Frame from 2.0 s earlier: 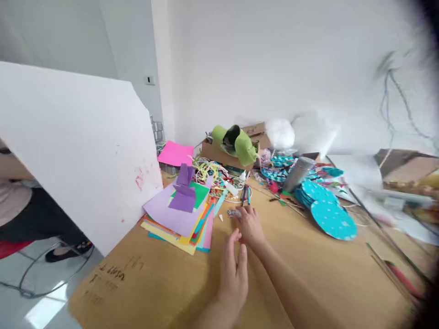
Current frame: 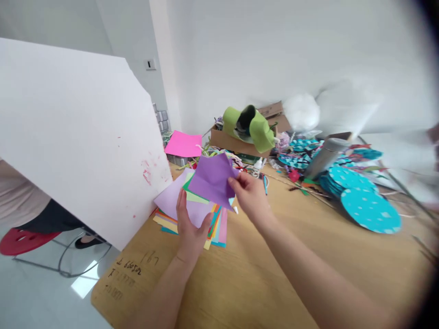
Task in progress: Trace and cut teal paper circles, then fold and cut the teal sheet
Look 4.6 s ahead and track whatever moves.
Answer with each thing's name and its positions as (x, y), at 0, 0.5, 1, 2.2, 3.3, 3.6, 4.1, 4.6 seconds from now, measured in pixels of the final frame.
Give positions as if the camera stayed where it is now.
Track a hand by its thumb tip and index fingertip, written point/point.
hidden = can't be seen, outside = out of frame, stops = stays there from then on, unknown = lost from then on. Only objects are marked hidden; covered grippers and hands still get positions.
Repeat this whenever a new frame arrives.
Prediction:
purple folded paper: (214, 180) (246, 231) (272, 261) (242, 249) (196, 259) stops
teal dotted cardboard disc: (370, 210) (370, 210) (370, 210) hidden (324, 236) (383, 291) outside (273, 325)
left hand: (208, 214)/(186, 195) (227, 231)/(220, 207) (239, 227)/(252, 241) (234, 238)/(231, 238) (235, 239)/(229, 224) (248, 234)/(243, 220) (262, 257)/(259, 250) (257, 272)/(268, 270)
right hand: (228, 181)/(227, 188) (258, 226)/(252, 228) (277, 247)/(280, 258) unknown

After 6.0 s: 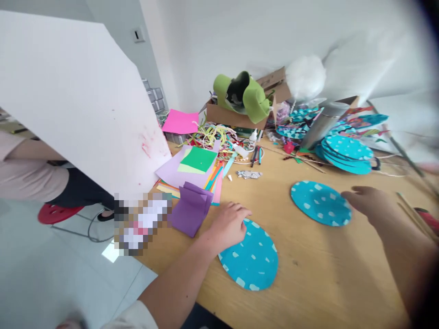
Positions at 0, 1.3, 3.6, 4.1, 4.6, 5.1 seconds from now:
purple folded paper: (190, 209) (182, 219) (194, 211) stops
teal paper sheet: hidden hidden (249, 166) (354, 194) (424, 258) (351, 218)
left hand: (242, 223)/(254, 217) (150, 224)/(149, 201) (208, 176)/(205, 171) (267, 165)/(254, 150) (383, 217)/(362, 196) (331, 209)/(308, 197)

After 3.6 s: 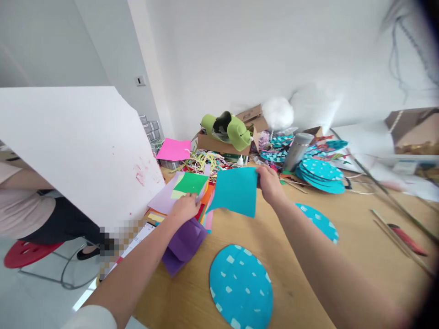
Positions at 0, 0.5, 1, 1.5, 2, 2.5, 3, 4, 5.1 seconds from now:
teal dotted cardboard disc: (241, 287) (241, 287) (241, 287) (241, 287) (241, 288) (261, 281) (263, 272) (265, 276) (251, 311)
teal paper sheet: (235, 191) (324, 219) (374, 279) (324, 241) (406, 236) (409, 259) (338, 284) (396, 305) (283, 301)
left hand: (199, 201)/(197, 195) (248, 191)/(237, 177) (324, 237)/(315, 219) (300, 232)/(285, 220) outside/(223, 255) (248, 302)/(242, 250) (241, 276)/(233, 242) (243, 287)/(231, 250) (225, 282)/(232, 266)
right hand: (255, 169)/(259, 172) (348, 175)/(353, 178) unknown

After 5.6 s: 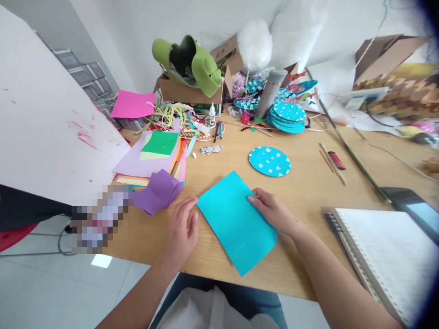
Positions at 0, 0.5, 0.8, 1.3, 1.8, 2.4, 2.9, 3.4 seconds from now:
left hand: (195, 214)/(199, 201) (239, 216)/(239, 199) (244, 222)/(242, 199) (243, 222)/(244, 200) (241, 223)/(250, 203) (251, 235)/(255, 208) (268, 215)/(266, 190) (260, 214)/(267, 198)
right hand: (247, 197)/(252, 205) (248, 196)/(252, 204) (247, 201)/(251, 204) (254, 208)/(256, 210) (256, 212)/(257, 212) (252, 191)/(244, 175) (330, 194)/(297, 177) (288, 191)/(271, 180)

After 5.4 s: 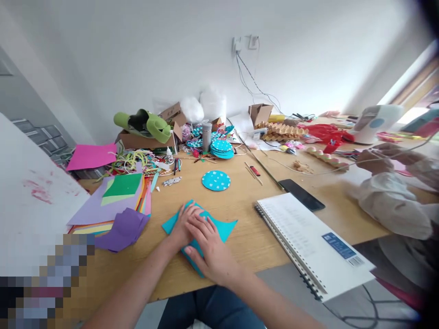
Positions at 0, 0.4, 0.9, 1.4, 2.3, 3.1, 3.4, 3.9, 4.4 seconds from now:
left hand: (203, 216)/(206, 210) (212, 228)/(215, 211) (211, 228)/(216, 212) (212, 229)/(216, 212) (203, 216)/(204, 204) (197, 225)/(201, 209) (197, 231)/(203, 213) (187, 201)/(185, 183) (199, 239)/(192, 213)
right hand: (187, 251)/(183, 226) (210, 272)/(204, 246) (210, 250)/(206, 230) (265, 213)/(255, 203) (216, 237)/(215, 213) (188, 230)/(193, 207) unknown

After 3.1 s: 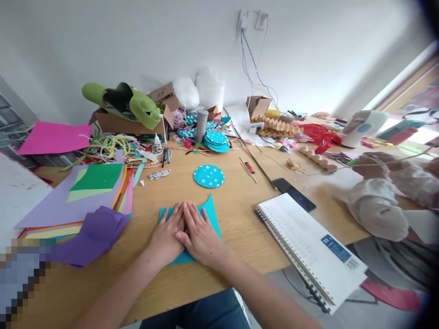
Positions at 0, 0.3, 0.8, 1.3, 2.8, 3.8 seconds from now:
teal dotted cardboard disc: hidden hidden hidden hidden (180, 278) (182, 236)
teal paper sheet: (189, 232) (190, 232) (190, 232) (190, 232) (185, 262) (188, 234)
left hand: (186, 227)/(192, 208) (186, 233)/(194, 213) (176, 203)/(174, 181) (188, 247)/(181, 216) (162, 270)/(173, 256) (165, 238)/(162, 232)

